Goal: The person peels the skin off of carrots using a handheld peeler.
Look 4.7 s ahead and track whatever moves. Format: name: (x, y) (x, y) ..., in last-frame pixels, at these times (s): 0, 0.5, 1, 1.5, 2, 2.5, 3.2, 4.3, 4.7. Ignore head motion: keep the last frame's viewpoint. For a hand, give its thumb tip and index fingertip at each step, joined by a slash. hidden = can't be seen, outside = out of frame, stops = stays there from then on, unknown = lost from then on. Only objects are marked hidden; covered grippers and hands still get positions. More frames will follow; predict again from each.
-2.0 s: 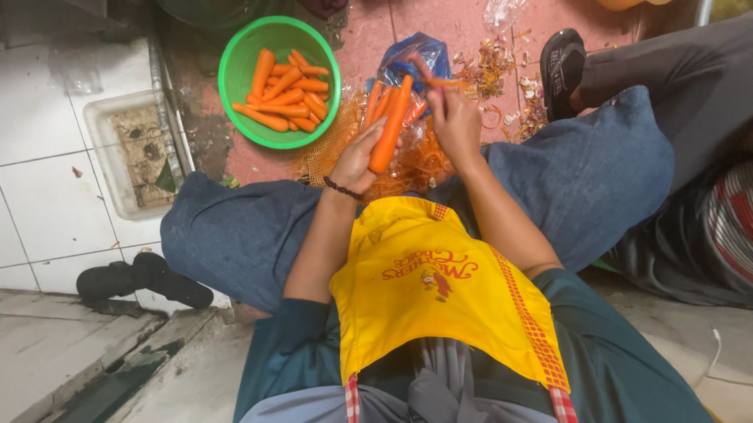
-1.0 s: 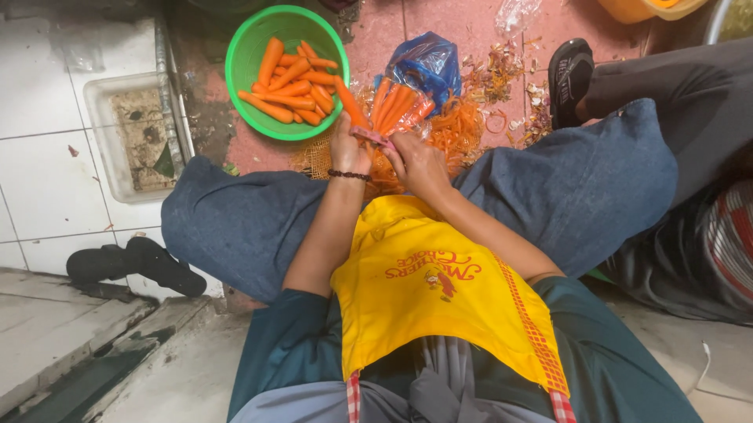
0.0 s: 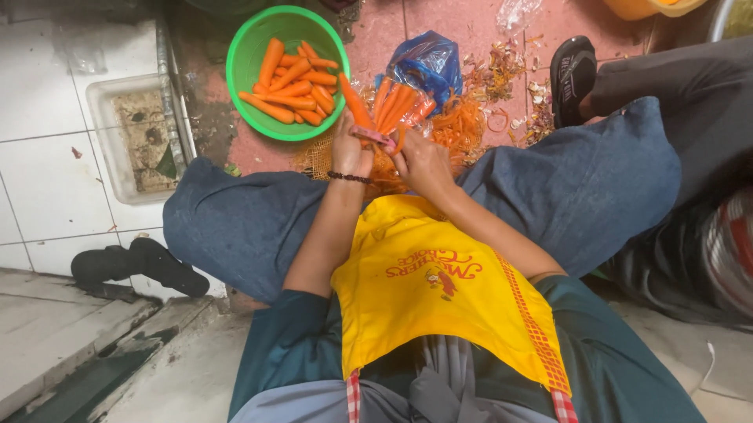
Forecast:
pink handheld peeler: (373, 136) (417, 99) (373, 132) (400, 106) (382, 117) (370, 131) (417, 90) (364, 141) (417, 95)
thick tapered carrot: (355, 106) (374, 113) (360, 107) (368, 110) (374, 112) (357, 105) (378, 111) (356, 104) (391, 116)
left hand: (345, 112)/(355, 99) (363, 111)/(381, 104) (351, 112)/(364, 115) (357, 106)/(376, 97) (367, 113)/(379, 111) (343, 109)/(358, 103) (363, 112)/(380, 108) (338, 104)/(357, 101) (379, 119)/(391, 104)
right hand: (387, 148)/(394, 141) (429, 113)/(430, 111) (395, 146)/(400, 141) (414, 125)/(417, 126) (405, 135)/(402, 125) (394, 149)/(401, 147) (430, 111)/(430, 101) (387, 154)/(390, 148) (432, 114)/(423, 94)

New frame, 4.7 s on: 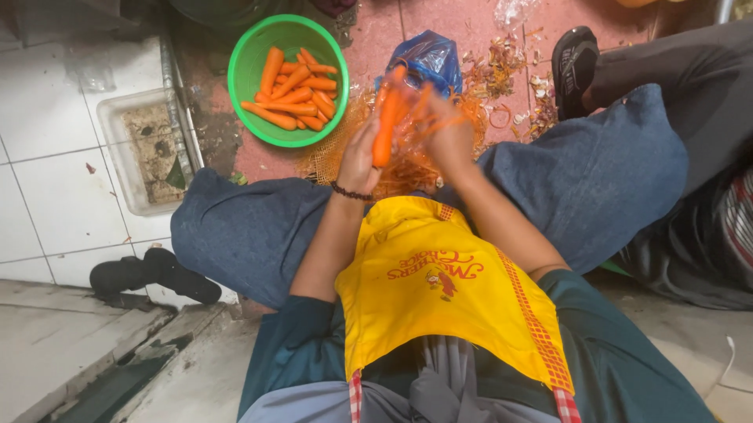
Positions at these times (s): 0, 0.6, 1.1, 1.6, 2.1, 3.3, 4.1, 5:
pink handheld peeler: (409, 96) (399, 94) (394, 109) (371, 131) (385, 117) (373, 141) (385, 122) (366, 145)
thick tapered carrot: (387, 118) (385, 116) (364, 114) (361, 111) (364, 111) (358, 106) (360, 111) (355, 105)
left hand: (375, 121)/(386, 106) (370, 118)/(386, 104) (346, 112)/(367, 107) (351, 114)/(358, 101) (349, 114)/(369, 106) (343, 114)/(356, 112) (344, 115)/(360, 108) (339, 115)/(352, 104)
right hand: (426, 114)/(415, 94) (418, 114)/(417, 102) (413, 134)/(414, 128) (397, 146)/(394, 139) (406, 137)/(411, 138) (400, 153)/(401, 147) (405, 137)/(413, 138) (397, 164)/(399, 157)

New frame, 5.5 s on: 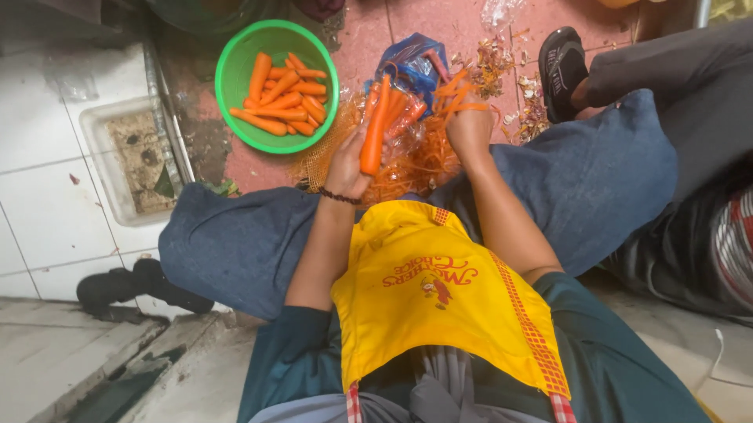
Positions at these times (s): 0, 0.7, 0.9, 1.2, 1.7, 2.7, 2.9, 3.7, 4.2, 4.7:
pink handheld peeler: (438, 66) (419, 120) (424, 117) (423, 111) (416, 78) (355, 144) (362, 137) (384, 106) (353, 144) (403, 94)
thick tapered carrot: (375, 127) (314, 82) stops
long slender carrot: hidden hidden hidden (389, 108) (393, 105) (346, 124) (352, 126) (370, 126) (342, 117) (378, 133)
left hand: (363, 130)/(378, 121) (376, 96)/(382, 91) (398, 84)/(396, 87) (397, 115)/(393, 98) (366, 109)/(358, 111) (335, 123)/(350, 127) (343, 126)/(353, 133) (356, 124)/(370, 122) (328, 115)/(343, 111) (362, 127)/(376, 125)
right hand: (452, 92)/(452, 90) (444, 131)/(447, 137) (447, 129)/(451, 135) (437, 127)/(446, 128) (414, 107)/(420, 99) (369, 160)/(381, 159) (373, 151)/(386, 151) (394, 124)/(396, 115) (371, 160)/(376, 156) (408, 112)/(412, 109)

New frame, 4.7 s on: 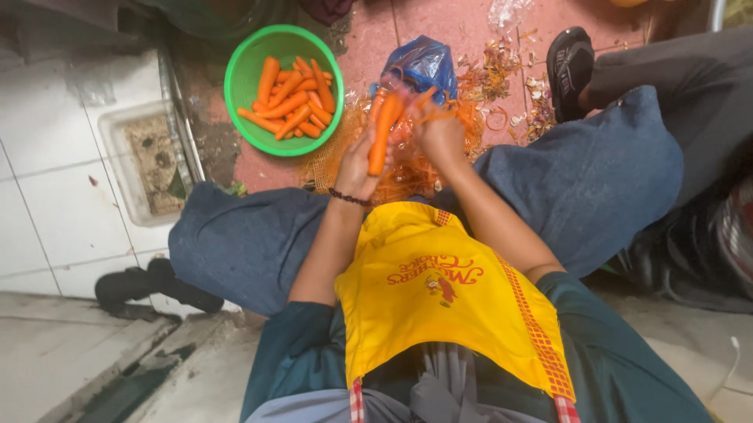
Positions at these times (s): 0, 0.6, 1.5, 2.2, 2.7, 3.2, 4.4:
pink handheld peeler: (406, 95) (359, 147) (366, 137) (356, 153) (399, 111) (394, 106) (385, 119)
long slender carrot: (382, 134) (348, 117) (357, 120) (342, 114) (361, 121) (377, 130) (358, 124)
left hand: (366, 129)/(380, 126) (336, 121)/(348, 118) (342, 119)/(354, 111) (330, 119)/(342, 111) (351, 121)/(360, 104) (362, 128)/(370, 110) (349, 123)/(360, 117)
right hand: (411, 113)/(415, 110) (377, 161)/(393, 161) (385, 153)/(389, 148) (373, 166)/(378, 158) (406, 125)/(412, 126) (410, 120)/(416, 115) (398, 136)/(404, 134)

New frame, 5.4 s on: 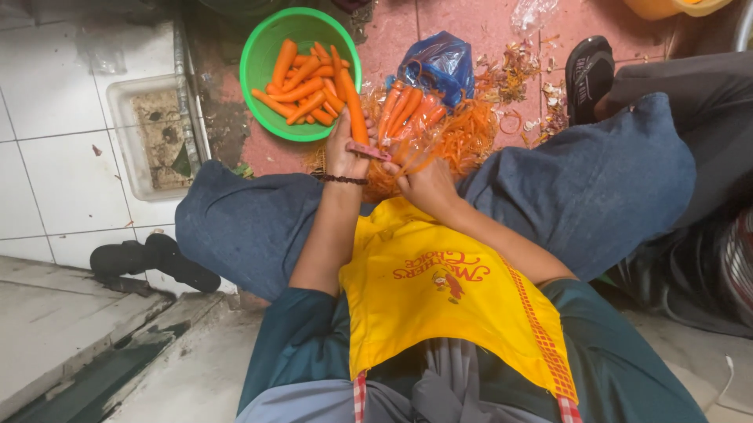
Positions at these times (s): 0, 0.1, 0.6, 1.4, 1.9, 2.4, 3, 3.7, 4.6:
pink handheld peeler: (369, 152) (370, 151) (411, 106) (425, 82) (393, 128) (373, 152) (409, 107) (437, 74) (416, 94)
long slender carrot: (355, 112) (358, 110) (382, 119) (393, 122) (385, 120) (369, 112) (383, 118) (396, 121) (390, 113)
left hand: (345, 108)/(360, 111) (345, 110)/(359, 108) (370, 114)/(387, 111) (381, 120)/(394, 115) (367, 118)/(378, 113) (356, 110)/(371, 107) (371, 111)/(391, 117) (381, 118)/(398, 119) (378, 117)/(386, 95)
right hand: (386, 167)/(393, 161) (388, 165)/(394, 157) (425, 121)/(428, 118) (441, 104)/(447, 105) (410, 141)/(412, 134) (398, 166)/(399, 157) (424, 128)/(429, 129) (448, 98)/(452, 96) (428, 111)/(428, 103)

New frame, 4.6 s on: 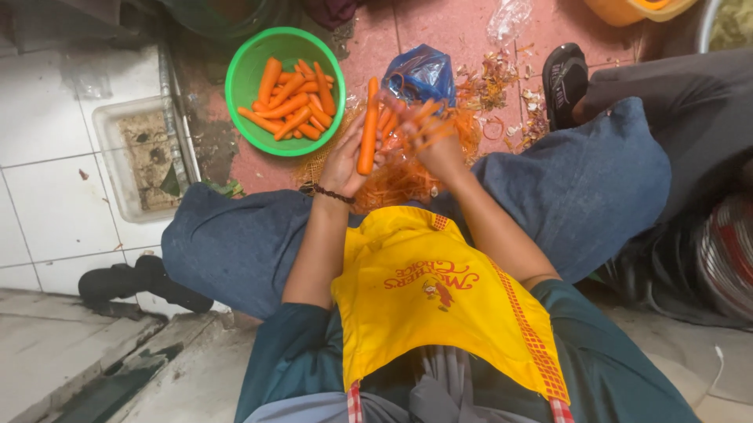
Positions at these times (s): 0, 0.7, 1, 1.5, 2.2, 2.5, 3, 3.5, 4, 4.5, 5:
pink handheld peeler: (397, 107) (364, 144) (416, 82) (433, 79) (423, 127) (416, 125) (410, 117) (402, 97) (415, 128) (437, 81) (377, 119)
long slender carrot: (369, 127) (356, 123) (381, 134) (385, 137) (301, 99) stops
small slim carrot: hidden hidden hidden hidden hidden hidden hidden hidden (363, 131) (397, 99) (366, 90)
clear plastic bag of carrots: (394, 126) (394, 126) (394, 126) (394, 126) (394, 126) (394, 108) (395, 98) (407, 120) (394, 143) (401, 130) (401, 130)
left hand: (360, 130)/(368, 110) (342, 124)/(349, 106) (373, 139)/(381, 116) (379, 144)/(384, 126) (358, 117)/(358, 117) (371, 120)/(363, 118) (376, 124)/(369, 105) (400, 128)/(391, 110) (372, 120)/(379, 113) (397, 119)/(401, 106) (358, 90)/(371, 90)
right hand: (409, 123)/(409, 115) (376, 159)/(377, 149) (421, 107)/(430, 114) (435, 100)/(439, 106) (439, 137)/(433, 133) (434, 143)/(434, 139) (421, 132)/(421, 131) (411, 124)/(412, 106) (399, 138)/(402, 128) (427, 100)/(427, 97) (392, 136)/(402, 134)

